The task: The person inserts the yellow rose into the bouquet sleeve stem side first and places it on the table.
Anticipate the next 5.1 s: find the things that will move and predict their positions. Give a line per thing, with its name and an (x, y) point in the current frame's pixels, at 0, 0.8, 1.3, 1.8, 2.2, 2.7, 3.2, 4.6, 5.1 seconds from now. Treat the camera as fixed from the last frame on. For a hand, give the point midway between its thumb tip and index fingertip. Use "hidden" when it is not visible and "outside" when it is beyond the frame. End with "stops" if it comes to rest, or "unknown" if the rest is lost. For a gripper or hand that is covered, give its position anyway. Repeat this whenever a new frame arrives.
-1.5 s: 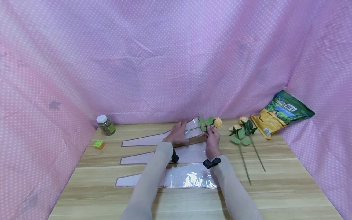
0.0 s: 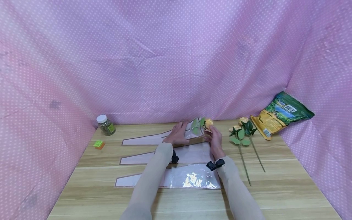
yellow rose: (198, 125) (195, 127) (194, 127) (193, 128) (193, 128) (192, 129) (192, 130) (188, 129) (188, 129)
right hand: (209, 127) (207, 126) (206, 124) (205, 126) (205, 126) (205, 128) (204, 130) (199, 133) (201, 136)

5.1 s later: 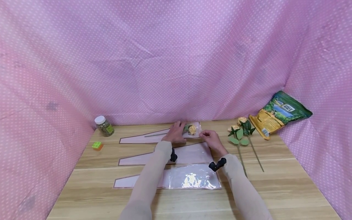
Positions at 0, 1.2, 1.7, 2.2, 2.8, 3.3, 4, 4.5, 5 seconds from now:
clear pink bouquet sleeve: (180, 155) (180, 155) (180, 155) (180, 155) (180, 155) (180, 155) (162, 158) stops
left hand: (186, 131) (186, 131) (181, 127) (180, 135) (182, 156) unknown
right hand: (199, 136) (205, 133) (211, 134) (214, 144) (209, 155) (207, 160) (203, 160) (198, 157) (200, 150)

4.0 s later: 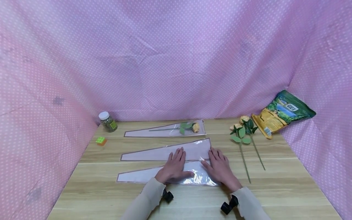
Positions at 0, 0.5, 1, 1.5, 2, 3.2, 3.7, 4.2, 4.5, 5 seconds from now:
right hand: (205, 157) (200, 155) (203, 147) (208, 150) (209, 161) (208, 145) (207, 138) stops

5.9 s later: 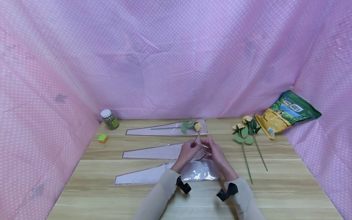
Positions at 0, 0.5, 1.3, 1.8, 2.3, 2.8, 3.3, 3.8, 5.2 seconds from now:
left hand: (200, 148) (198, 149) (201, 151) (201, 151) (200, 151) (199, 150) (202, 149) (205, 149) (207, 150)
right hand: (205, 139) (204, 141) (201, 145) (204, 145) (210, 148) (213, 149) (214, 149) (214, 148) (248, 151)

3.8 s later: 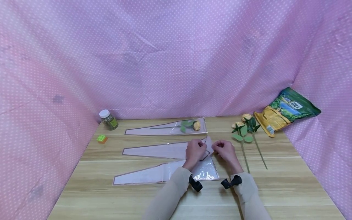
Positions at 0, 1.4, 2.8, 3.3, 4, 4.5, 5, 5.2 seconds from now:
yellow rose: (241, 137) (241, 137) (242, 139) (246, 138) (263, 136) (268, 137) (271, 142) (271, 143)
right hand: (213, 147) (247, 150) (242, 150) (245, 145) (254, 141) stops

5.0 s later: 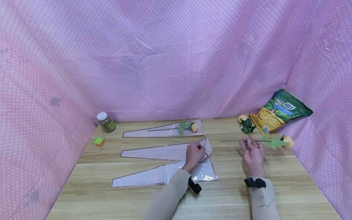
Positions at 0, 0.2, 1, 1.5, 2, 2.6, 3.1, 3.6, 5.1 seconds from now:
yellow rose: (266, 141) (266, 142) (260, 142) (251, 141) (246, 140) (239, 141) (236, 143) (236, 143) (227, 142)
right hand: (251, 140) (251, 140) (244, 141) (234, 142) (231, 142) (224, 143) (222, 144) (227, 142) (218, 141)

